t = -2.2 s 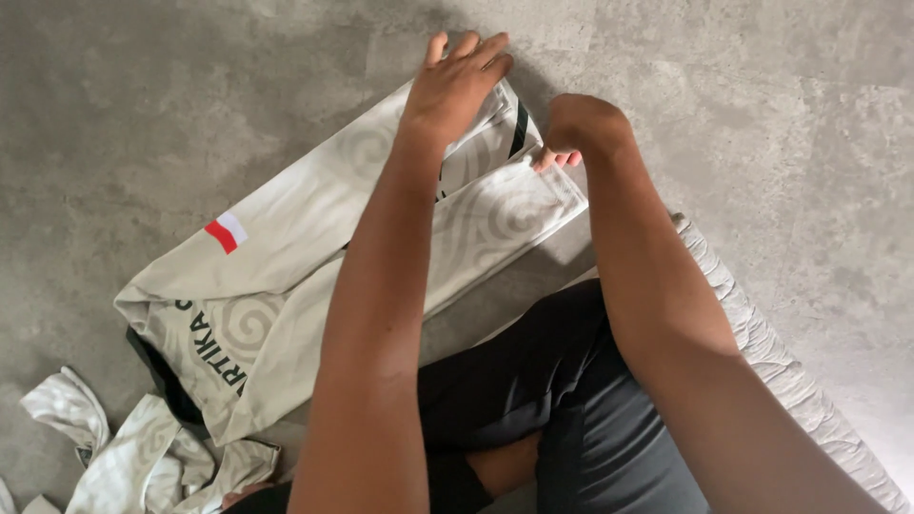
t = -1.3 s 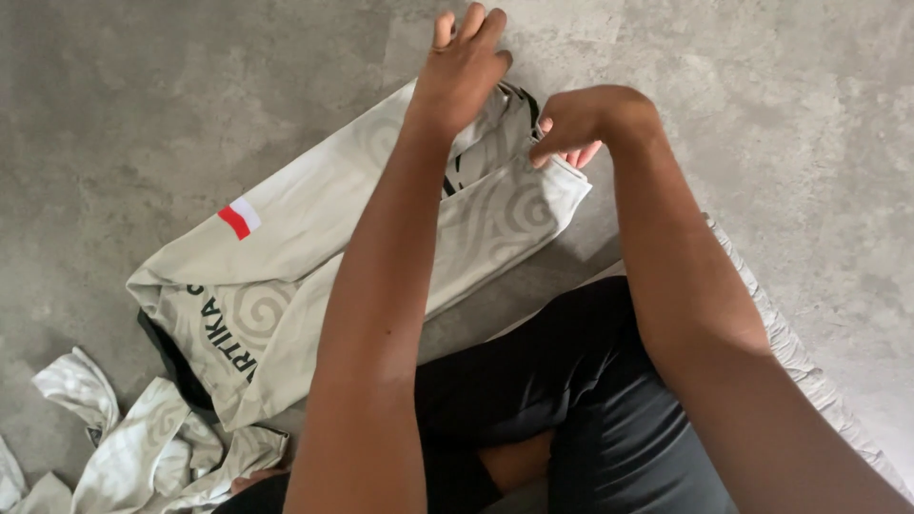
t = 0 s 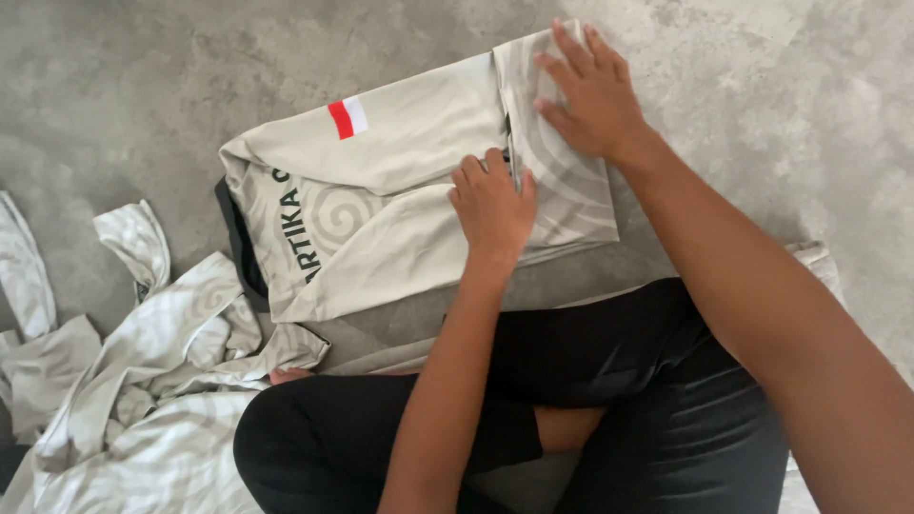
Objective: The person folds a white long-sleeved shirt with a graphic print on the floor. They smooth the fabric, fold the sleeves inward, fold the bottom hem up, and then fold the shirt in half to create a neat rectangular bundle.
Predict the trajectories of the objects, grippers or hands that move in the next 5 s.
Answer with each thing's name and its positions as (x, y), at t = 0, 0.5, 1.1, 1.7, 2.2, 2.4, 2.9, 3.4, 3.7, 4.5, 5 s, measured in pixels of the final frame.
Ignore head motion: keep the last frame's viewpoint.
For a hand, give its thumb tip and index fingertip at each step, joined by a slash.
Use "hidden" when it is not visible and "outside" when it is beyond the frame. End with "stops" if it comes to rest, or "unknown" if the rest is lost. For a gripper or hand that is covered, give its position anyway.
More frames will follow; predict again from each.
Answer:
left hand: (528, 176)/(497, 166) (523, 186)/(517, 205) (570, 199)/(538, 159) (588, 207)/(541, 167) (590, 210)/(542, 168) (588, 209)/(541, 169) (598, 203)/(541, 163) (591, 207)/(538, 165) (601, 260)/(595, 206) (623, 194)/(599, 200) (599, 196)/(592, 209)
right hand: (537, 103)/(539, 61) (510, 127)/(498, 89) (513, 107)/(508, 63) (500, 122)/(486, 77) (525, 94)/(515, 50) (519, 93)/(511, 43) (500, 107)/(486, 66) (501, 117)/(489, 74) (501, 117)/(487, 73) (574, 113)/(611, 130) (553, 127)/(561, 84)

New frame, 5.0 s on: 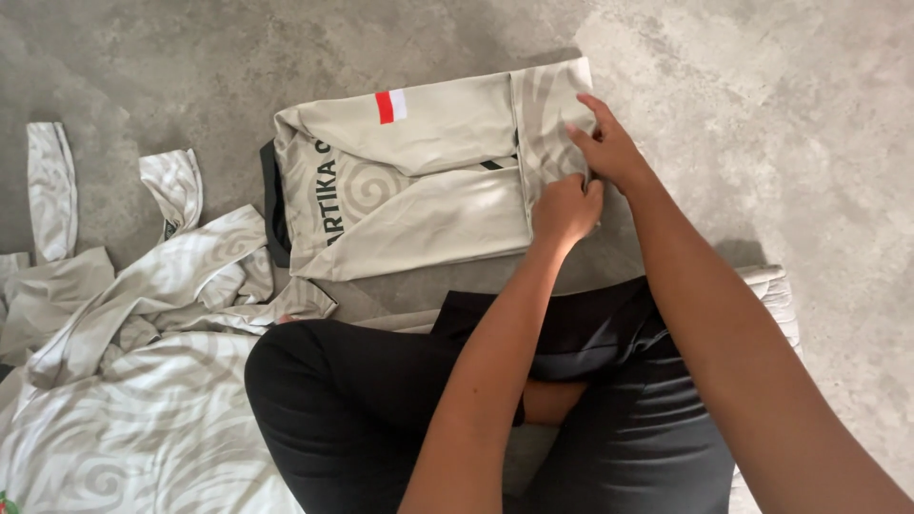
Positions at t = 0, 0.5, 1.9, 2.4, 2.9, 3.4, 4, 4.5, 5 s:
white patterned long-sleeved shirt with dark collar and flag patch: (436, 167) (437, 167) (513, 155) (514, 152) (513, 151) (494, 153) (472, 156) (452, 159) (437, 162)
left hand: (599, 191)/(591, 206) (549, 184)/(532, 176) (335, 209)/(339, 210) (339, 209)/(340, 206) stops
right hand: (567, 132)/(577, 100) (574, 149)/(577, 115) (669, 134)/(673, 97) (667, 136)/(676, 97) (662, 137)/(673, 93) (633, 130)/(613, 76) (541, 152)/(525, 109) (483, 160)/(461, 112) (403, 182)/(382, 134)

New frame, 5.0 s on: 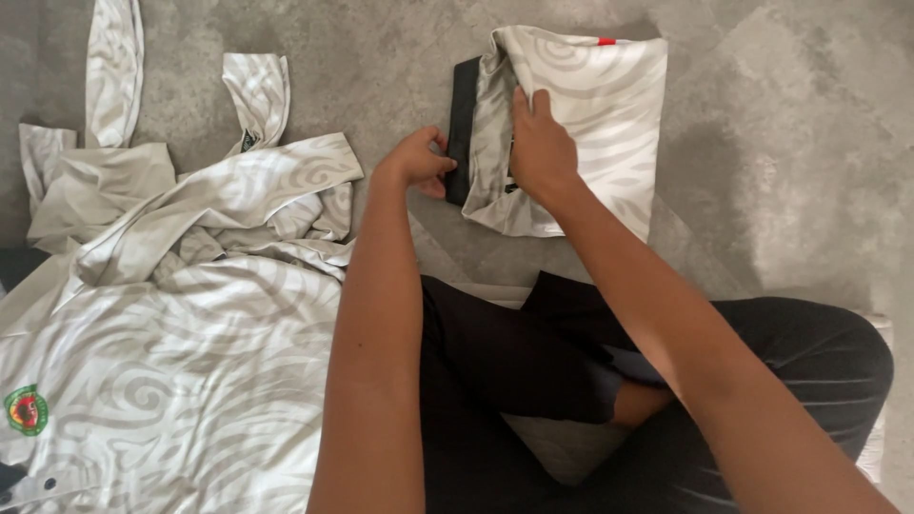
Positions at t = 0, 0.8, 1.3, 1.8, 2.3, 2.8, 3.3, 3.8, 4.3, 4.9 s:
white patterned long-sleeved shirt with dark collar and flag patch: (564, 136) (554, 131) (554, 134) (607, 180) (611, 190) (611, 187) (616, 183) (610, 181) (616, 177) (622, 175)
left hand: (453, 162)/(445, 154) (450, 159)/(438, 149) (558, 228)/(550, 195) (542, 209)/(541, 176) (535, 130)/(524, 99) (541, 105)/(538, 100) (544, 99)/(534, 104) (534, 108)/(523, 94) (532, 120)/(530, 85) (619, 159)/(625, 120)
right hand: (527, 148)/(520, 91) (503, 120)/(503, 83) (607, 92)/(609, 53) (656, 233)/(693, 208) (703, 156)/(733, 118) (713, 136)/(728, 126) (732, 118)/(742, 97) (715, 140)/(707, 127) (705, 149)/(710, 115) (641, 152)/(656, 112)

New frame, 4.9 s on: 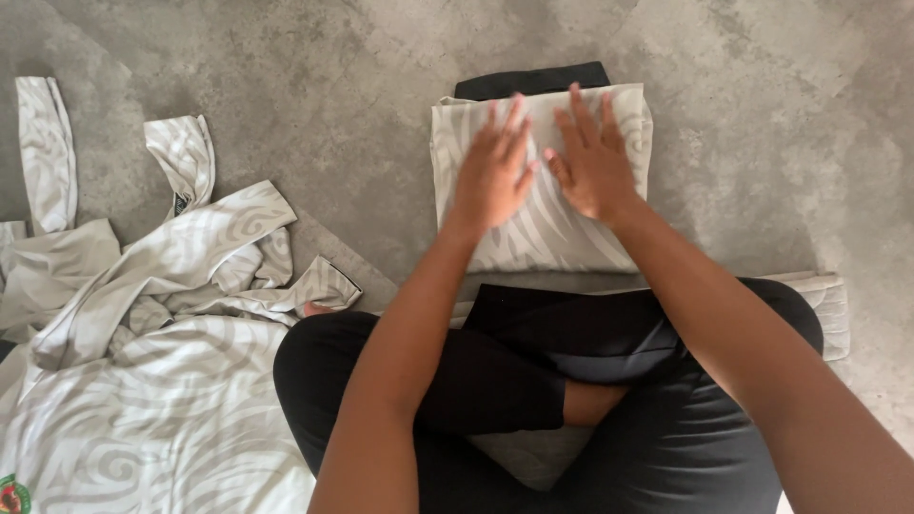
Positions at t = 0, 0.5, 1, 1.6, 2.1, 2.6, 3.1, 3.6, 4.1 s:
left hand: (532, 160)/(529, 121) (466, 126)/(427, 103) (482, 137)/(445, 101) (536, 168)/(519, 121) (525, 168)/(514, 126) (549, 187)/(545, 145) (530, 169)/(523, 118) (480, 151)/(453, 110) (531, 177)/(514, 129)
right hand: (549, 151)/(562, 106) (544, 160)/(560, 111) (543, 161)/(559, 111) (585, 124)/(617, 81) (544, 160)/(564, 110) (544, 161)/(565, 110) (550, 157)/(563, 111) (553, 156)/(564, 111) (609, 124)/(640, 86)

